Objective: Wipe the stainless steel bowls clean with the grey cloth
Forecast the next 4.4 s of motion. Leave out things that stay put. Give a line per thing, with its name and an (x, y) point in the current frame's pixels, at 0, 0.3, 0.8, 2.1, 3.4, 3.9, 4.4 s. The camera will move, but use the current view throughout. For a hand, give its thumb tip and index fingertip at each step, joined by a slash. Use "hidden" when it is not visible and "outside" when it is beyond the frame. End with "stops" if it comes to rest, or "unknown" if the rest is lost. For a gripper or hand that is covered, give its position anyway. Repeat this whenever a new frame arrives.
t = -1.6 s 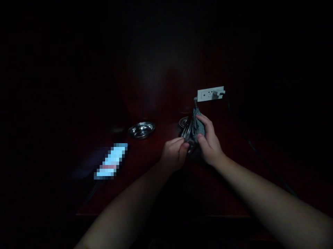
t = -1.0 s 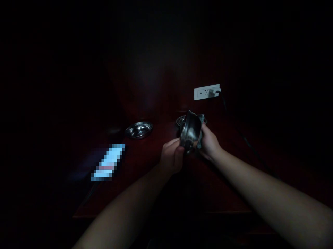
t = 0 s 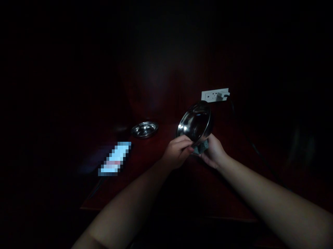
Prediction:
large stainless steel bowl: (195, 124) (193, 123) (192, 123) (192, 123) (186, 123) stops
left hand: (193, 150)/(197, 150) (195, 151)/(198, 148) (193, 148)/(193, 150) (193, 149)/(195, 149) (198, 151)/(198, 143) (194, 149)/(198, 146) (191, 151)/(197, 147)
right hand: (199, 133)/(196, 136) (200, 130)/(198, 137) (197, 130)/(195, 135) (197, 130)/(196, 136) (205, 125)/(196, 130) (206, 126)/(196, 131) (205, 128)/(194, 131)

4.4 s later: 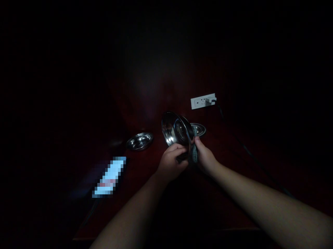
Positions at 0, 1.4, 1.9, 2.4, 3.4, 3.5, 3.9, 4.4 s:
large stainless steel bowl: (178, 134) (177, 135) (183, 131) (186, 137) (191, 142) (191, 143) (191, 143) (185, 140)
grey cloth: (194, 153) (196, 151) (199, 146) (201, 144) (204, 140) (204, 140) (205, 137) (203, 132)
left hand: (186, 160)/(191, 155) (191, 161)/(191, 151) (189, 159)/(190, 157) (182, 164)/(181, 166) (176, 165)/(182, 167) (176, 165)/(182, 167) (179, 164)/(179, 169) (175, 160)/(183, 164)
right hand: (196, 136)/(186, 139) (196, 135)/(187, 140) (201, 135)/(194, 138) unknown

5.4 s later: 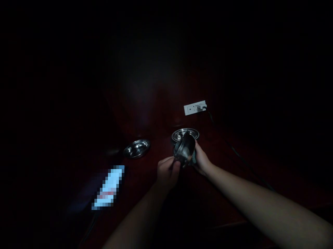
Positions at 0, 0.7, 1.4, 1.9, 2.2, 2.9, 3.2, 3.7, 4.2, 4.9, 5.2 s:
large stainless steel bowl: (184, 149) (192, 154) (189, 156) (188, 163) (187, 159) (193, 161) (192, 161) (190, 162) (188, 163) (189, 166) (189, 167)
grey cloth: (194, 158) (200, 162) (207, 167) (209, 166) (206, 163) (210, 185) (210, 184) (204, 188) (201, 178) stops
left hand: (179, 162)/(181, 169) (200, 177)/(204, 168) (200, 179)/(201, 172) (200, 184)/(201, 175) (193, 181)/(198, 170) (202, 193)/(209, 176) (206, 193)/(209, 174) (209, 197)/(204, 174) (194, 186)/(198, 182) (197, 191)/(196, 191) (198, 194)/(197, 192)
right hand: (193, 140)/(184, 143) (200, 147)/(189, 152) (205, 149)/(195, 152) (208, 165)/(199, 161) (199, 174)/(195, 163) (215, 162)/(195, 164) (214, 160)/(194, 164) (217, 160)/(193, 167) (204, 171)/(194, 172) (201, 180)/(197, 172) (204, 176)/(197, 171)

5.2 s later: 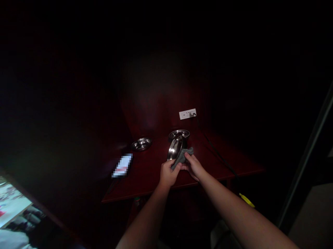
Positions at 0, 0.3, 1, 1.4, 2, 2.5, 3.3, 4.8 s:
large stainless steel bowl: (176, 149) (176, 149) (177, 148) (178, 148) (177, 148) (178, 148) (177, 148) (174, 133)
grey cloth: (183, 156) (183, 155) (184, 156) (184, 156) (185, 156) (185, 156) (187, 155) (179, 133)
left hand: (181, 163)/(181, 165) (179, 162)/(180, 167) (179, 166)/(180, 167) (177, 168)/(181, 166) (176, 166)/(181, 165) (176, 166)/(180, 166) (177, 166)/(182, 163) (176, 146)/(180, 147)
right hand: (184, 153)/(182, 153) (185, 152)/(182, 153) (187, 151)/(183, 154) (187, 151)/(183, 153) (187, 150)/(184, 152) (188, 150)/(184, 152) (190, 148)/(188, 148) (182, 136)/(180, 128)

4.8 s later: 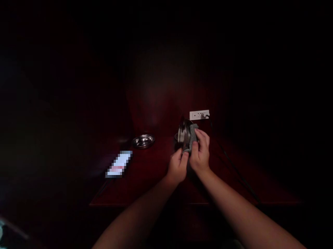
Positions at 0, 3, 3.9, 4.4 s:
large stainless steel bowl: (186, 136) (185, 131) (178, 131) (178, 130)
grey cloth: (193, 137) (188, 154) (184, 153) (184, 154)
left hand: (187, 152)/(191, 154) (182, 150)/(184, 148) (179, 147)/(179, 145) (179, 147)/(179, 145)
right hand: (196, 142)/(195, 131) (188, 141)/(188, 141) (184, 141)/(184, 139) (183, 142)/(183, 141)

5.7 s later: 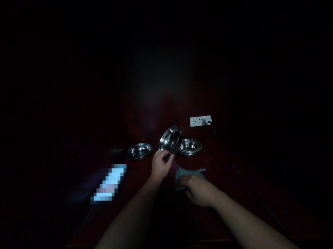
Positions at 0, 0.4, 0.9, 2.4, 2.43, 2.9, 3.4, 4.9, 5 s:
large stainless steel bowl: (171, 141) (170, 143) (169, 145) (171, 151) (172, 151) (185, 155) stops
grey cloth: (187, 178) (193, 184) stops
left hand: (172, 156)/(171, 156) (172, 157)/(171, 156) (171, 158)/(173, 155) (175, 162)/(176, 161) (175, 163)/(176, 161) (180, 163)/(178, 159) (180, 162)/(175, 150) stops

